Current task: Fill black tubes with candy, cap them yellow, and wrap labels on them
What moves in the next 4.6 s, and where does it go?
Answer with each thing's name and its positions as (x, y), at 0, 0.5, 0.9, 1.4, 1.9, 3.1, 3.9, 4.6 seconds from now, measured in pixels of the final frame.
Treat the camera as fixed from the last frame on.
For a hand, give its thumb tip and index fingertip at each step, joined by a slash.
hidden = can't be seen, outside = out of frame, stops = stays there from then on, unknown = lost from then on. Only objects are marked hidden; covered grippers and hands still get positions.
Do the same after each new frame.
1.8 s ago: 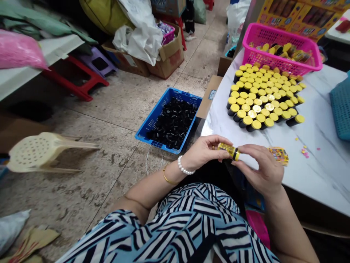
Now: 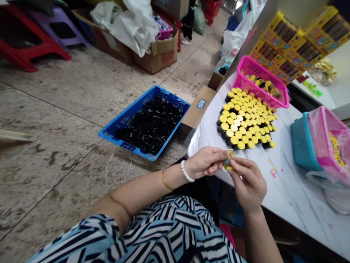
black tube with yellow cap: (229, 163) (230, 168) (234, 172) (250, 151) hidden hidden hidden hidden
yellow printed label sleeve: (230, 158) (231, 163) (235, 168) (253, 151) hidden hidden hidden hidden
yellow printed label sleeve: hidden hidden hidden hidden hidden (224, 166) (219, 167) (212, 165)
left hand: (231, 153)/(225, 161) (236, 162)/(232, 168) (240, 172)/(231, 177) (230, 161)/(229, 158) (225, 164)/(224, 158) (222, 168)/(216, 165) (211, 163)/(210, 165) (206, 167)/(208, 165)
right hand: (229, 172)/(231, 163) (233, 173)/(235, 172) (236, 179)/(241, 176) (249, 151)/(249, 146) (280, 128)/(277, 127) (225, 164)/(222, 167) (222, 165)/(216, 167) (213, 166)/(210, 168)

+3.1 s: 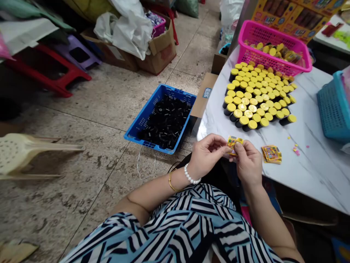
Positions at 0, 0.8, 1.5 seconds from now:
yellow printed label sleeve: (235, 145) (229, 147) (221, 145)
left hand: (231, 147)/(225, 145) (219, 142)/(220, 146) (214, 147)/(217, 146)
right hand: (236, 143)/(233, 147) (232, 144)/(226, 148) (222, 147)/(221, 149)

